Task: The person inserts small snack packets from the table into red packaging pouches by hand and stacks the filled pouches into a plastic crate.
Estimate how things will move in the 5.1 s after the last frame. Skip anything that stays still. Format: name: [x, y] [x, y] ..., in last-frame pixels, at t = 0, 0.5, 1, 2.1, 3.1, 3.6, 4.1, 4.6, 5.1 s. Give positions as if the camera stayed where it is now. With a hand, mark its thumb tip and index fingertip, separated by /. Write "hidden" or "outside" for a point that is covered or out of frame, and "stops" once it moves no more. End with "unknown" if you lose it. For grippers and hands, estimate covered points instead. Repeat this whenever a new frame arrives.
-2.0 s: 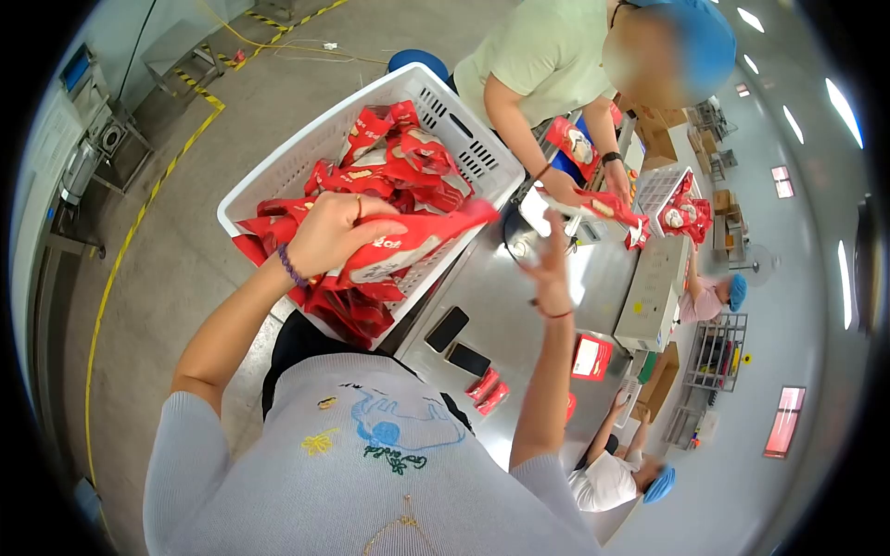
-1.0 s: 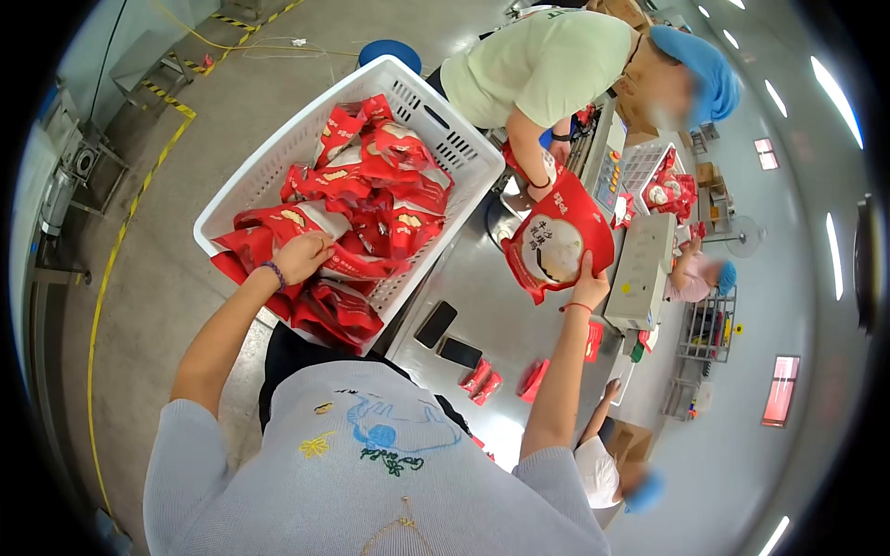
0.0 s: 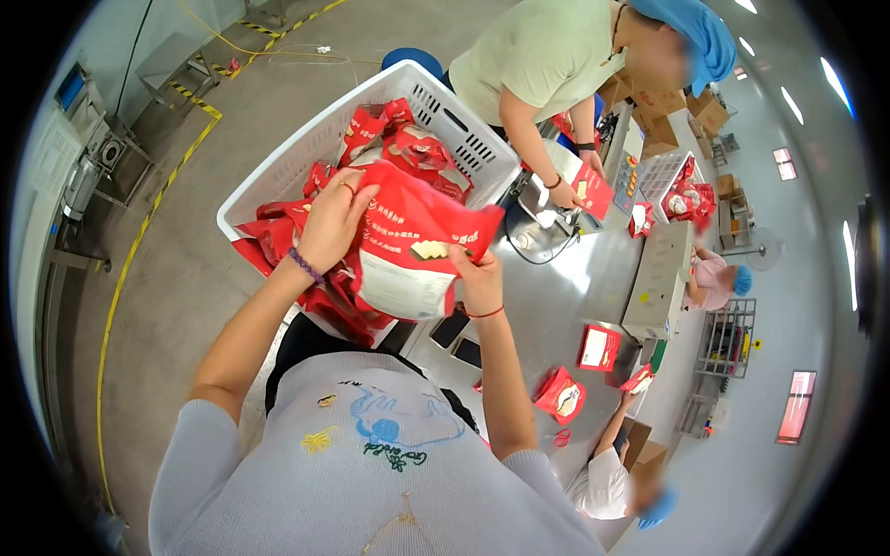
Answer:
red snack pouch: [414, 242] [532, 235] [564, 241] [551, 189] [551, 189] hidden hidden hidden hidden
red snack pouch: hidden [368, 251] [376, 260] [496, 254] [581, 219] [583, 182] stops
red snack pouch: [318, 218] [318, 218] [318, 218] [318, 218] [374, 234] [417, 256] [557, 249] [572, 248] [565, 265]
red snack pouch: hidden hidden hidden hidden hidden hidden [321, 228] [349, 228] [360, 265]
left hand: [376, 184]/[369, 180] [348, 242]/[361, 236] [352, 256]/[363, 249] [328, 279]/[345, 257] [331, 225]/[337, 218] [373, 194]/[378, 189] [309, 239]/[321, 221] [329, 205]/[336, 198] [345, 236]/[351, 224]
right hand: [455, 243]/[449, 239] [568, 249]/[557, 246] [597, 251]/[586, 250] [535, 258]/[531, 255] [606, 241]/[616, 235] [472, 256]/[464, 250] [581, 259]/[576, 258] [601, 262]/[597, 258] [600, 276]/[596, 273]

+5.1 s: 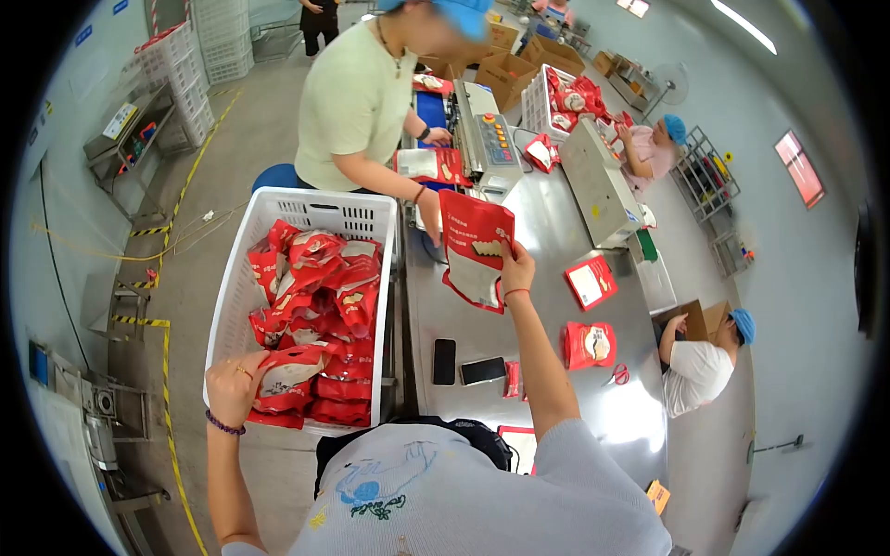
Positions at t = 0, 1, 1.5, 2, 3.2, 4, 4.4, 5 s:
red snack pouch: [476, 250] [419, 180] [419, 180] [419, 180] hidden hidden hidden hidden
red snack pouch: [289, 375] [395, 298] [465, 238] [461, 238] hidden [452, 150] hidden hidden
red snack pouch: hidden [265, 374] [283, 360] [298, 376] [454, 235] [474, 204] [465, 187] [465, 187]
red snack pouch: hidden hidden hidden hidden [272, 380] [301, 379] [333, 380] [460, 261]
red snack pouch: hidden hidden hidden hidden hidden hidden [322, 419] [274, 405]
left hand: [266, 362]/[263, 352] [278, 373]/[265, 350] [260, 364]/[264, 351] [261, 382]/[269, 367] [278, 401]/[274, 389] [277, 378]/[282, 368] [320, 363]/[324, 354] [264, 422]/[263, 407]
right hand: [504, 237]/[503, 237] [422, 285]/[422, 294] [485, 226]/[480, 237] [484, 228]/[479, 236] [471, 250]/[472, 249] [460, 233]/[479, 205] [358, 380]/[356, 358] [491, 252]/[488, 257]

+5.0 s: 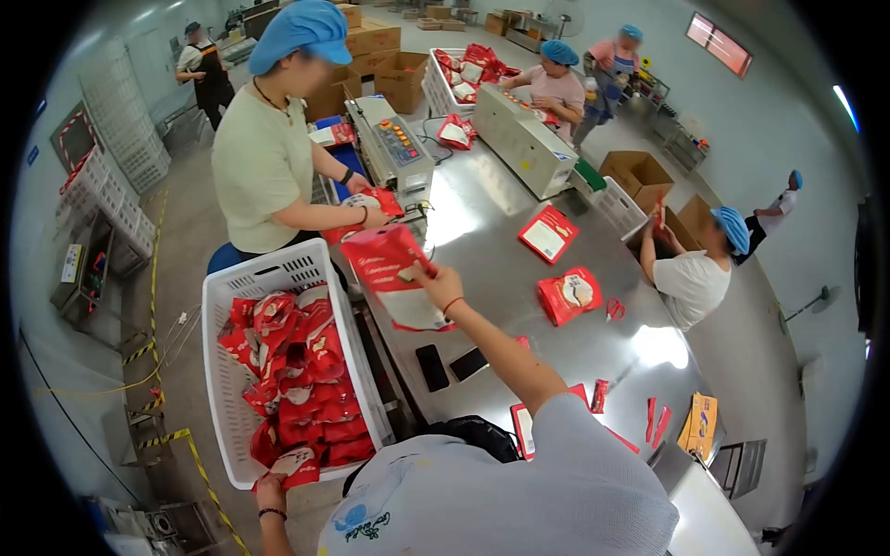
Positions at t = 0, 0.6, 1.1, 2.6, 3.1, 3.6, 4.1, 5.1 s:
red snack pouch: [396, 275] [395, 242] [334, 183] [334, 183] hidden hidden hidden hidden
red snack pouch: [292, 467] [276, 451] [320, 425] [407, 211] [361, 202] [361, 202] [361, 202] hidden
red snack pouch: hidden hidden hidden [220, 336] [319, 382] [341, 389] [367, 392] [361, 202]
left hand: [290, 485]/[284, 472] [250, 462]/[248, 458] [277, 433]/[278, 423] [194, 346]/[198, 342] [271, 380]/[276, 370] [320, 394]/[314, 382] [295, 391]/[298, 383] [247, 364]/[241, 351]
right hand: [416, 256]/[419, 260] [406, 227]/[414, 231] [328, 419]/[299, 392] [398, 210]/[412, 197] [330, 375]/[328, 358] [379, 385]/[376, 380] [378, 354]/[366, 348] [328, 355]/[327, 305]

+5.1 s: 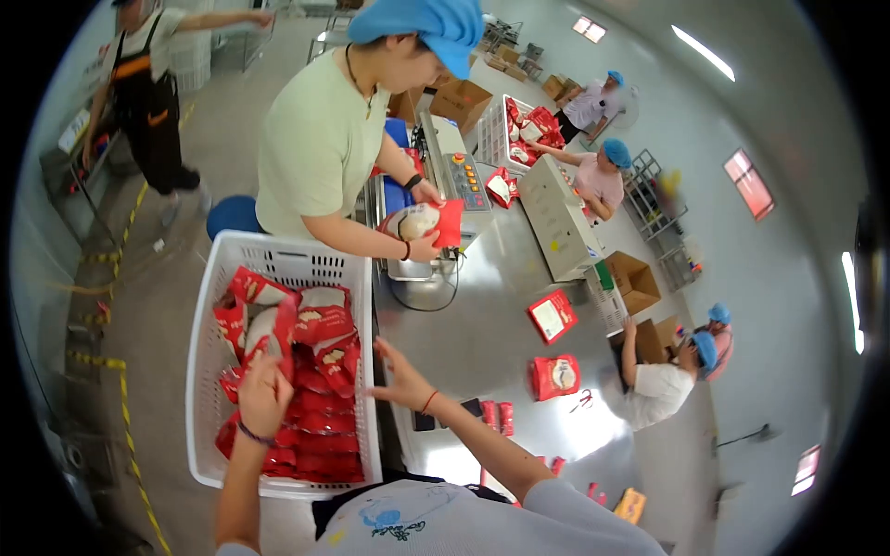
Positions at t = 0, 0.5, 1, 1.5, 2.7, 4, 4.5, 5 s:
red snack pouch: [270, 338] [386, 441] [411, 429] [460, 343] [465, 241] [465, 241] hidden hidden
red snack pouch: hidden hidden hidden [279, 388] [331, 424] [468, 307] [408, 226] [408, 226]
red snack pouch: hidden hidden hidden hidden hidden [327, 370] [298, 404] [333, 412]
left hand: [278, 375]/[275, 360] [359, 448]/[349, 434] [371, 429]/[369, 421] [318, 400]/[311, 386] [326, 396]/[334, 388] [322, 374]/[337, 350] [329, 392]/[329, 388] [359, 412]/[361, 417]
right hand: [369, 387]/[380, 334] [400, 440]/[395, 427] [432, 430]/[427, 415] [487, 342]/[479, 345] [385, 413]/[376, 399] [499, 307]/[495, 308] [389, 435]/[383, 382] [454, 443]/[443, 426]

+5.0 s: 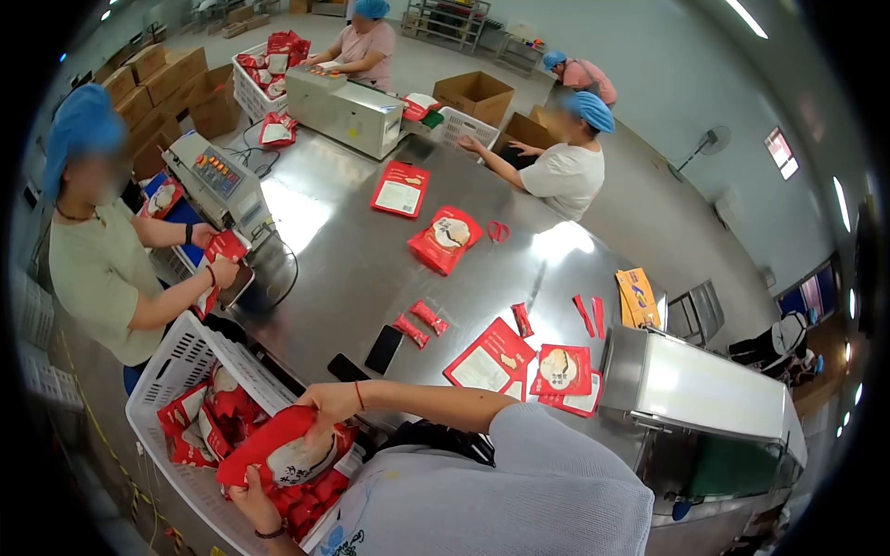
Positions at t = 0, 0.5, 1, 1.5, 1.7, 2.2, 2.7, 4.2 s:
red snack pouch: [289, 448] [332, 355] [295, 260] [207, 252] stops
red snack pouch: hidden [194, 454] [201, 445] [237, 472] [268, 494] [262, 454] [277, 456] [184, 274]
left hand: [243, 464]/[252, 464] [225, 460]/[219, 455] [199, 461]/[195, 454] [214, 475]/[215, 469] [238, 478]/[238, 469] [265, 483]/[259, 476] [233, 481]/[237, 475] [240, 504]/[231, 501]
right hand: [308, 440]/[296, 428] [295, 355]/[284, 349] [250, 273]/[258, 271] [243, 405]/[201, 378] [281, 470]/[249, 454] [274, 417]/[278, 419] [296, 398]/[282, 395] [309, 496]/[258, 471]

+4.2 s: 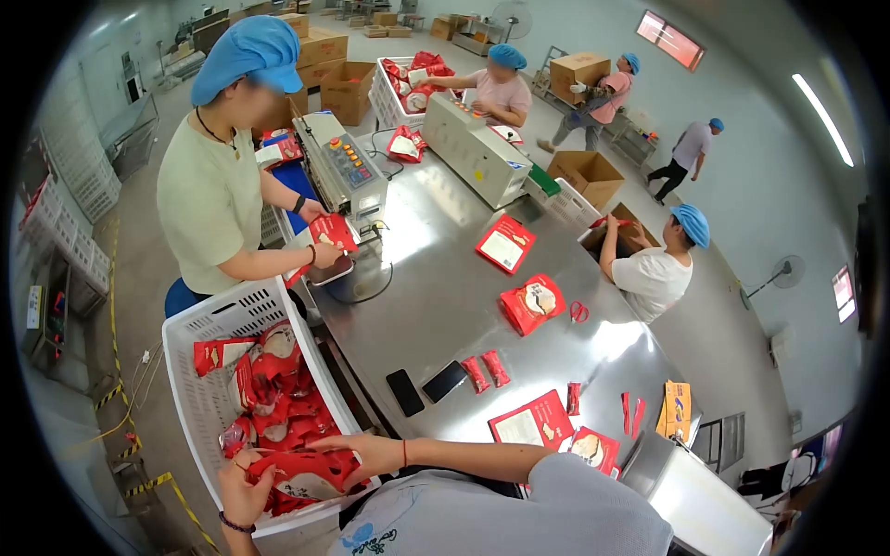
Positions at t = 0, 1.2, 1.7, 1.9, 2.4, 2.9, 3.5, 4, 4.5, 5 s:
red snack pouch: [303, 475] [410, 299] [320, 219] [320, 219] [320, 219] [320, 219] hidden hidden hidden hidden
red snack pouch: hidden [277, 434] [294, 428] [303, 425] [333, 413] [405, 412] [397, 289] [356, 271] [318, 253] [318, 253]
red snack pouch: hidden hidden hidden hidden hidden [251, 472] [257, 477] [265, 480] [325, 456] [311, 399]
left hand: [271, 466]/[263, 460] [248, 431]/[233, 426] [246, 431]/[247, 419] unknown
right hand: [352, 485]/[310, 445] [378, 280]/[383, 275] [335, 382]/[326, 354] unknown

